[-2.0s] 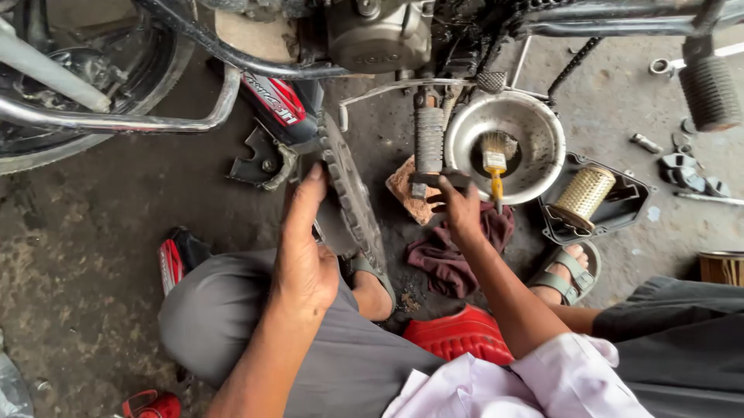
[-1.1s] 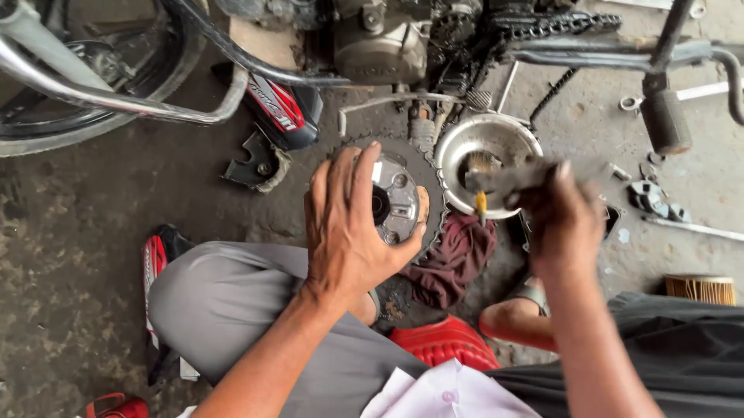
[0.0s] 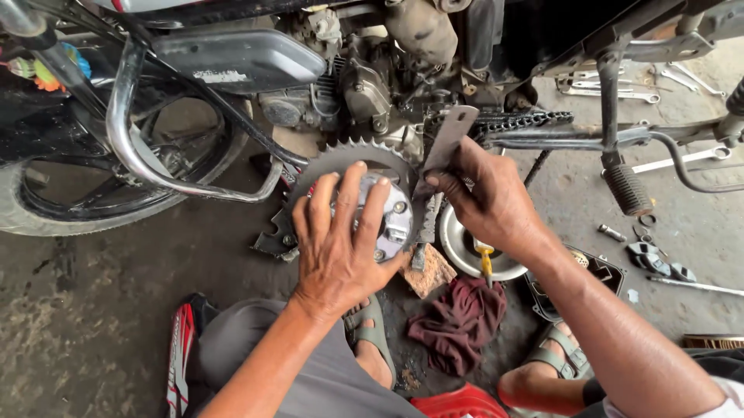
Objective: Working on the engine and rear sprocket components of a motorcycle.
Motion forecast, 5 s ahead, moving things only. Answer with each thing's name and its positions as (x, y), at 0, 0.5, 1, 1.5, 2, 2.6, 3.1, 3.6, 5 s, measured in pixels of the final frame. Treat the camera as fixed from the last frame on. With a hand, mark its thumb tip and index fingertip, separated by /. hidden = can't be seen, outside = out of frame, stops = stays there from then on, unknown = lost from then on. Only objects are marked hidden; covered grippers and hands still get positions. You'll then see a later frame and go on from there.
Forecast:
rear sprocket with metal hub: (360, 209) (347, 181) (328, 167) (327, 162) (316, 177) (315, 181) (316, 190) (307, 195) (339, 206)
flat metal scraper blade: (445, 147) (448, 156) (437, 177) (422, 205) (401, 241) (377, 241) (382, 253) (388, 260) (393, 260)
left hand: (402, 250)/(382, 181) (391, 214)/(356, 152) (375, 186)/(319, 134) (374, 176)/(295, 122) (343, 170)/(266, 155) (344, 177)/(267, 172) (339, 183)/(270, 182) (321, 186)/(267, 193) (291, 190)/(330, 187)
right hand: (433, 178)/(436, 166) (428, 178)/(436, 172) (409, 196)/(416, 188) (396, 213)/(402, 203) (390, 249)/(388, 242) (370, 231)/(373, 224) (374, 241)/(377, 239) (385, 241)/(393, 236) (385, 240)/(390, 235)

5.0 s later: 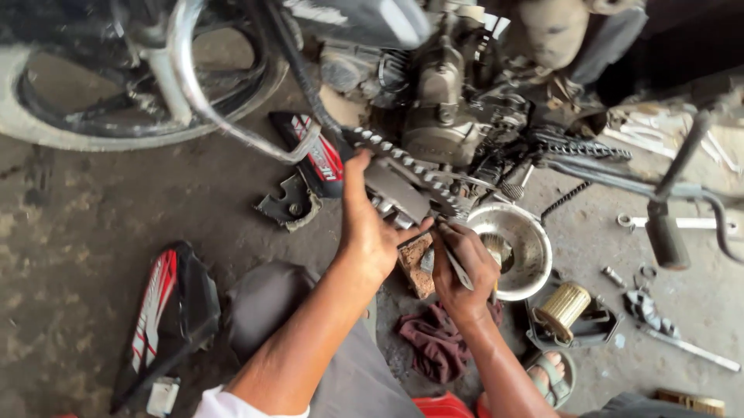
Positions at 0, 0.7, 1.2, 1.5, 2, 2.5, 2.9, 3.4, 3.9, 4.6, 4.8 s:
rear sprocket with metal hub: (402, 186) (413, 170) (414, 174) (415, 174) (409, 178) (410, 175) (413, 176) (413, 185) (379, 182) (360, 189) (366, 195)
flat metal scraper blade: (452, 258) (507, 254) (510, 235) (485, 241) (480, 237) (473, 233) (485, 234) (429, 251) (407, 298) stops
left hand: (362, 156)/(391, 163) (367, 148)/(410, 165) (370, 151)/(410, 174) (365, 151)/(413, 171) (357, 154)/(417, 180) (358, 153)/(417, 180) (360, 154)/(420, 173) (365, 160)/(416, 183) (335, 165)/(369, 179) (316, 175)/(352, 190) (324, 181)/(353, 190)
right hand: (437, 233)/(445, 230) (494, 233)/(499, 214) (488, 216)/(494, 207) (470, 225)/(472, 221) (459, 222)/(464, 218) (454, 220)/(459, 213) (464, 219)/(469, 214) (427, 250)/(429, 241) (407, 226)/(413, 219) (386, 79)/(398, 63) (402, 87)/(403, 79)

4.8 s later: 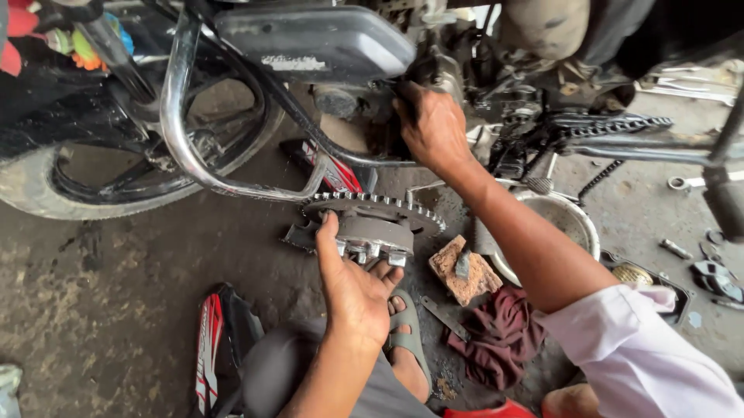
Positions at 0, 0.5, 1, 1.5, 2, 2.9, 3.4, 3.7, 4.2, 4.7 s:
rear sprocket with metal hub: (373, 226) (376, 230) (414, 250) (532, 303) (528, 305) (490, 352) (469, 336) stops
left hand: (327, 220)/(362, 218) (336, 221)/(364, 223) (384, 233)/(407, 246) (522, 278)/(503, 294) (528, 284)/(501, 288) (507, 379)/(500, 324) (479, 359)/(489, 319) (519, 299)/(505, 281) (489, 99)/(497, 79) (482, 104)/(487, 84)
right hand: (396, 101)/(397, 92) (436, 106)/(436, 85) (542, 98)/(542, 102) unknown

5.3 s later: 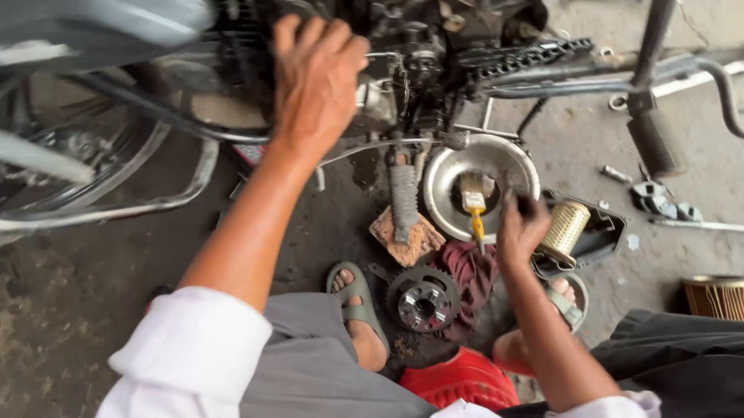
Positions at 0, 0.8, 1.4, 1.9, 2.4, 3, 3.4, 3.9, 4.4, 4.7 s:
round steel bowl: (480, 187) (479, 186) (473, 193) (483, 240) (346, 246) (371, 178) stops
yellow-handled paintbrush: (474, 206) (474, 206) (472, 203) (482, 253) (345, 254) (346, 175) (345, 180) (356, 175) stops
left hand: (359, 56)/(359, 62) (360, 56)/(357, 53) (359, 61)/(350, 66) (354, 53)/(346, 43) (354, 52)/(347, 57) (353, 78)/(347, 79) (357, 69)/(352, 69) (367, 52)/(353, 55) (356, 50)/(346, 53) (336, 62)/(333, 58)
right hand: (506, 191)/(512, 189) (512, 211)/(535, 205) (511, 211)/(520, 206) (545, 237)/(548, 220) (392, 256)/(401, 241) (358, 205)/(374, 199) (364, 208)/(367, 207) (397, 261)/(392, 264) (399, 141)/(406, 93) (343, 128)/(359, 67)

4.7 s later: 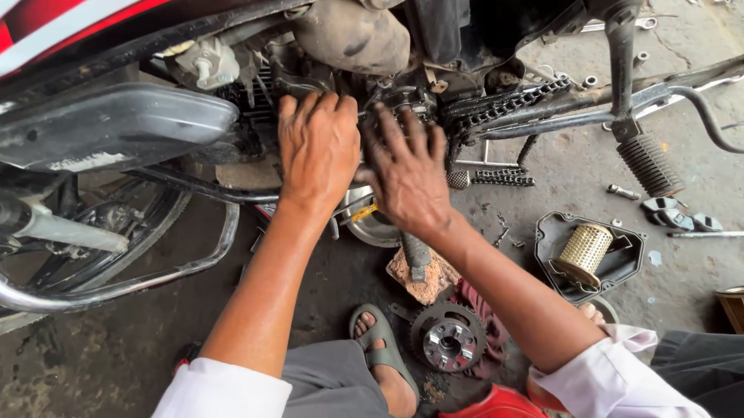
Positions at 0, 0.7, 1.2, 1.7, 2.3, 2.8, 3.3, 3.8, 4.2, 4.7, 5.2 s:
left hand: (349, 121)/(347, 119) (321, 113)/(322, 104) (324, 103)/(326, 95) (301, 125)/(309, 114) (294, 123)/(294, 107) (319, 135)/(317, 130) (287, 146)/(281, 135) (281, 171)/(232, 153) (322, 159)/(266, 145) (335, 152)/(264, 144) (333, 147)/(260, 138)
right hand: (358, 175)/(369, 123) (350, 139)/(351, 114) (348, 133)/(345, 117) (354, 167)/(338, 122) (319, 152)/(323, 90) (332, 157)/(339, 125) (295, 146)/(287, 110) (293, 147)/(271, 117) (285, 114)/(285, 101) (294, 121)/(283, 110) (291, 109)/(284, 94)

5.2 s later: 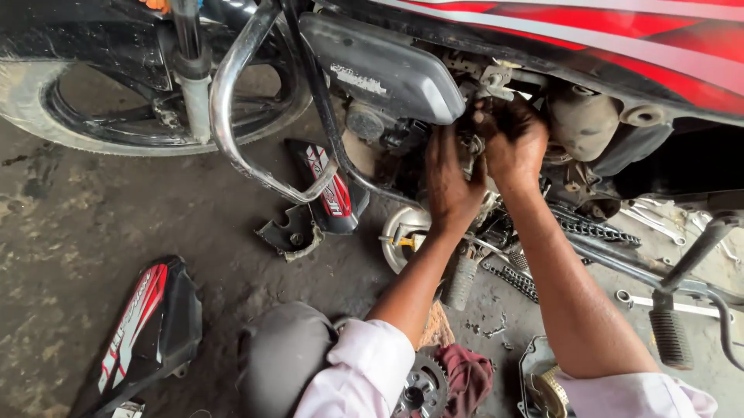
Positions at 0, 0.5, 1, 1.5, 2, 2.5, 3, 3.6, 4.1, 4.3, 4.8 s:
left hand: (485, 158)/(449, 117) (488, 163)/(446, 119) (474, 163)/(426, 145) (464, 161)/(422, 142) (461, 163)/(418, 144) (474, 163)/(436, 143) (473, 145)/(457, 130) (538, 66)/(522, 94) (483, 136)/(480, 133) (457, 172)/(435, 160) (483, 164)/(438, 139)
right hand: (476, 116)/(481, 103) (466, 130)/(468, 120) (469, 131)/(465, 121) (459, 139)/(461, 130) (470, 127)/(471, 116) (471, 129)/(474, 123) (474, 138)/(481, 129) (488, 139)/(493, 127) (501, 134)/(502, 119) (496, 133)/(496, 123) (483, 127)/(497, 129)

